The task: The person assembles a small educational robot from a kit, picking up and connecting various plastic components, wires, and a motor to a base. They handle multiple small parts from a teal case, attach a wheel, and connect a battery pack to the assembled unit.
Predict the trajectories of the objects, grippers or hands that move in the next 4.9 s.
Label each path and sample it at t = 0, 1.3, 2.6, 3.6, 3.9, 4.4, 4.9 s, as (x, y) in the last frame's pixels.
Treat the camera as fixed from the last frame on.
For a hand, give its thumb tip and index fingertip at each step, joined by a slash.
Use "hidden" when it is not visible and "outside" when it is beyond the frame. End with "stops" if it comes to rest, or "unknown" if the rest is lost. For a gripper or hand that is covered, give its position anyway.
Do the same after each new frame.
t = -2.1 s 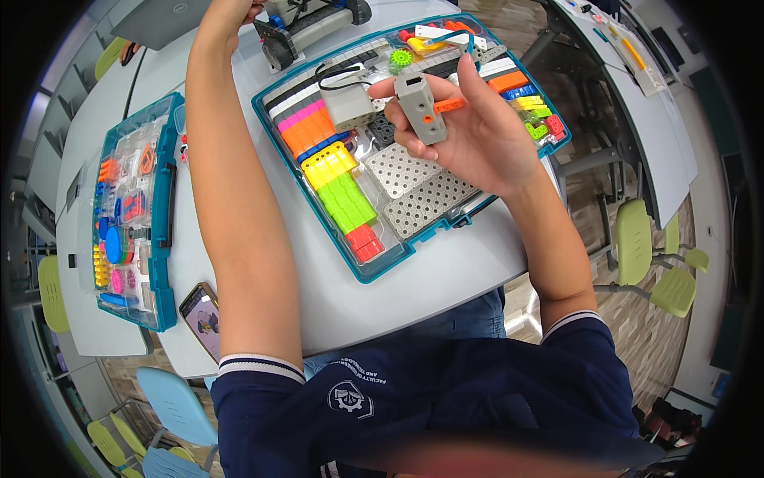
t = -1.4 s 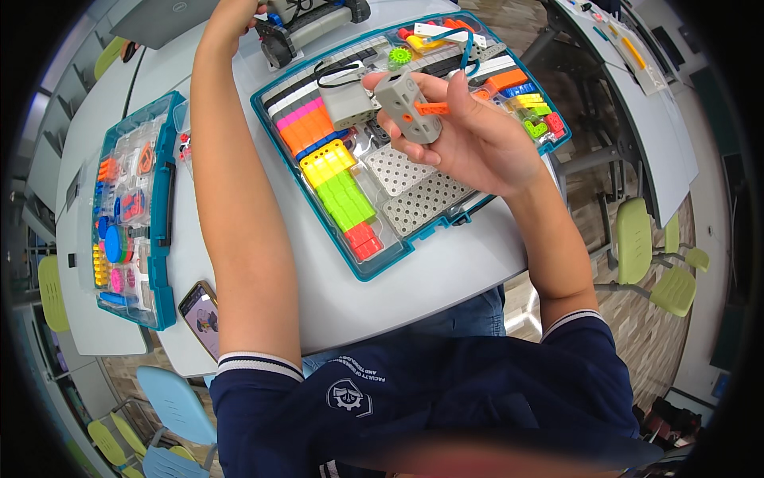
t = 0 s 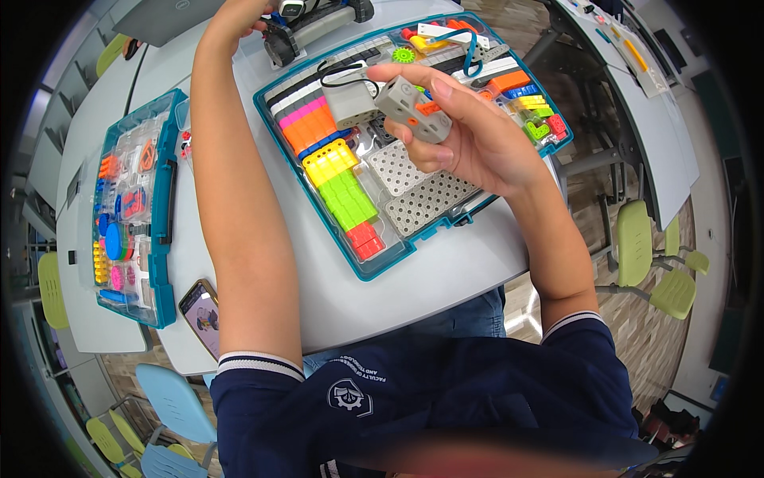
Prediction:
grey motor block with orange pin: (413, 110) (431, 124) stops
left hand: outside/(266, 7) outside outside outside outside outside outside
right hand: (435, 73)/(368, 70) (368, 40)/(370, 30) outside outside outside outside outside

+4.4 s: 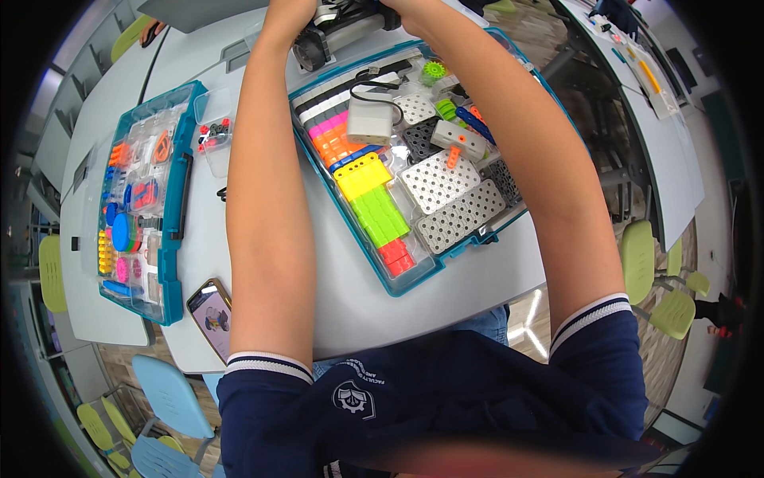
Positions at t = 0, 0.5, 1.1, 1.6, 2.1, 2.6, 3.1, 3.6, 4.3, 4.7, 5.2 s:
grey motor block with orange pin: (460, 140) (460, 140) (460, 140) (460, 140) (460, 140) (460, 140) (460, 140) (460, 140) (460, 140) (456, 143) (462, 122)
right hand: outside outside outside outside outside outside/(348, 4) (327, 2)/outside (325, 1)/(334, 2) outside/(391, 0) (439, 175)/(448, 122) (440, 149)/(448, 93)

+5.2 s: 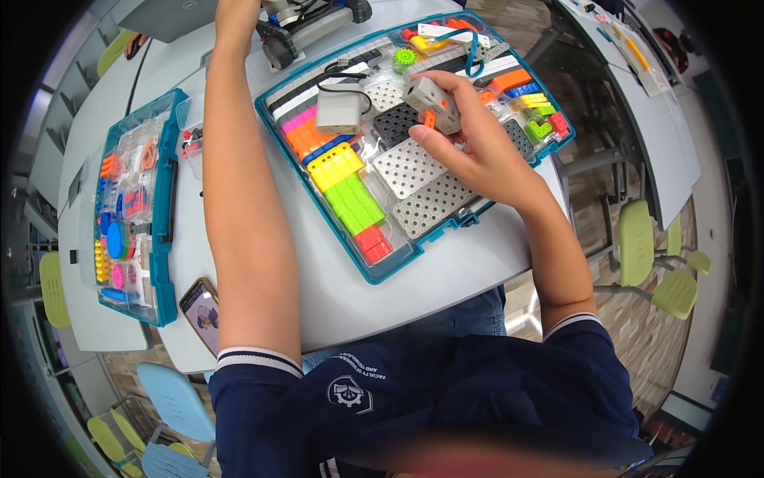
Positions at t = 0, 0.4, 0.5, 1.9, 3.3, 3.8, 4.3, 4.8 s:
grey motor block with orange pin: (433, 105) (445, 103) (449, 103) stops
left hand: outside outside outside outside (278, 10)/(269, 0) outside outside outside
right hand: (412, 134)/(419, 77) (421, 127)/(406, 68) (426, 124)/(416, 68) (426, 119)/(425, 89) (423, 122)/(423, 86) (421, 123)/(422, 85) (423, 120)/(423, 84) (460, 98)/(423, 76)

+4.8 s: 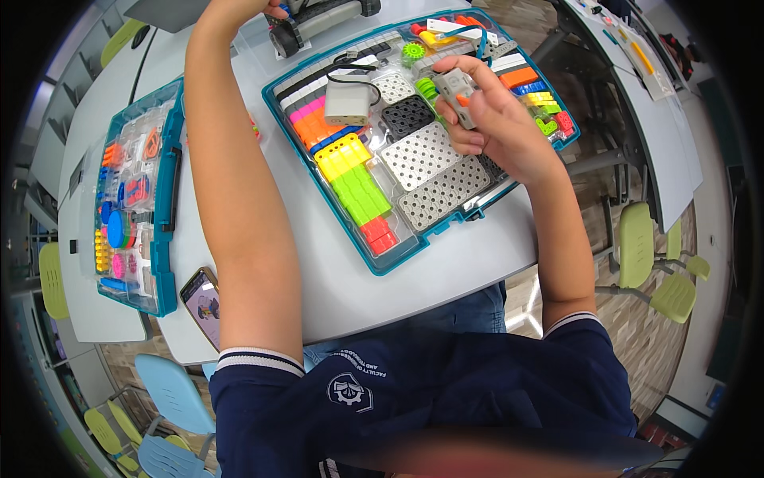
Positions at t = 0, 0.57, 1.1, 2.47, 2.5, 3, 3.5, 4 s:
grey motor block with orange pin: (460, 97) (471, 97) (469, 92) (466, 95) (465, 96) (454, 108) (448, 121) (453, 118)
right hand: (470, 92)/(432, 70) (520, 59)/(438, 55) (513, 56)/(440, 56) (506, 58)/(435, 58) unknown

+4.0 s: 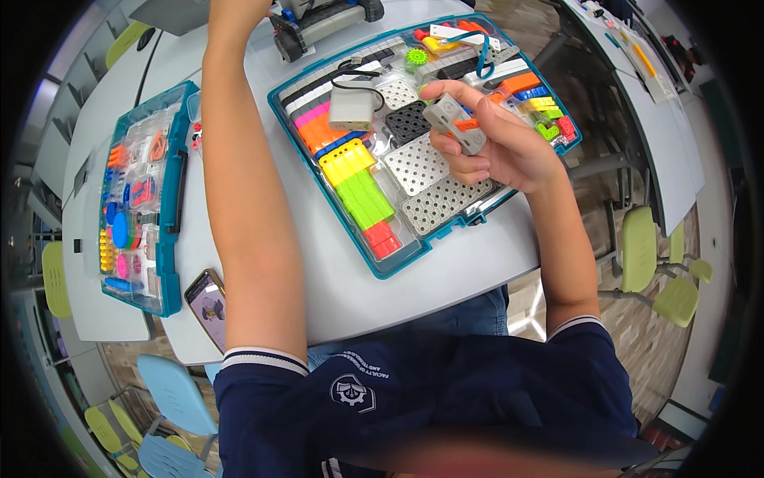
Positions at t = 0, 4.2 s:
grey motor block with orange pin: (455, 124) (418, 156)
right hand: (482, 94)/(416, 95) (400, 177)/(394, 127)

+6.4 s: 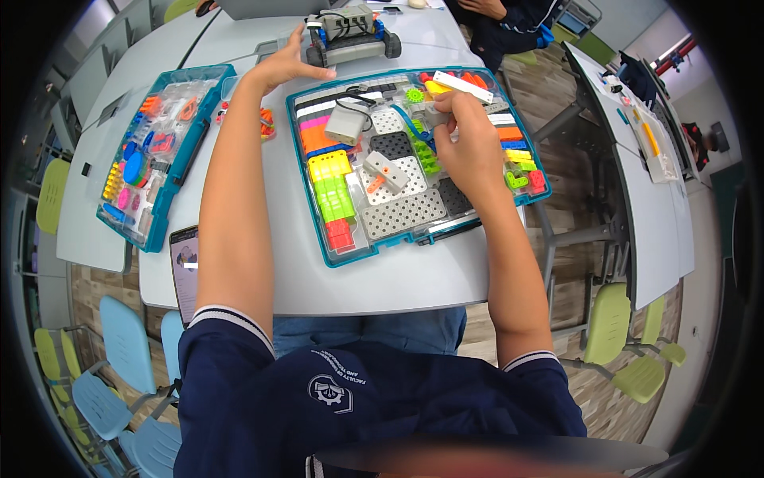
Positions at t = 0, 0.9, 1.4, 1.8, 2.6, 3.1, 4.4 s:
wheeled robot car: (351, 35) (334, 30) (345, 38) (357, 42) (362, 41) (367, 46) (359, 44)
small grey sensor with teal cable: (439, 118) (433, 122) (428, 122) (425, 122) stops
left hand: (334, 74)/(301, 25) (346, 56)/(295, 30) (393, 63)/(326, 51) (357, 59)/(334, 50) (328, 18)/(324, 18) (325, 19)/(325, 19) (299, 14)/(302, 14)
right hand: (443, 125)/(441, 107) (440, 129)/(435, 112) (438, 130)/(429, 114) (437, 133)/(423, 116) (350, 26)/(363, 1) (350, 33)/(357, 8) (443, 129)/(419, 100)

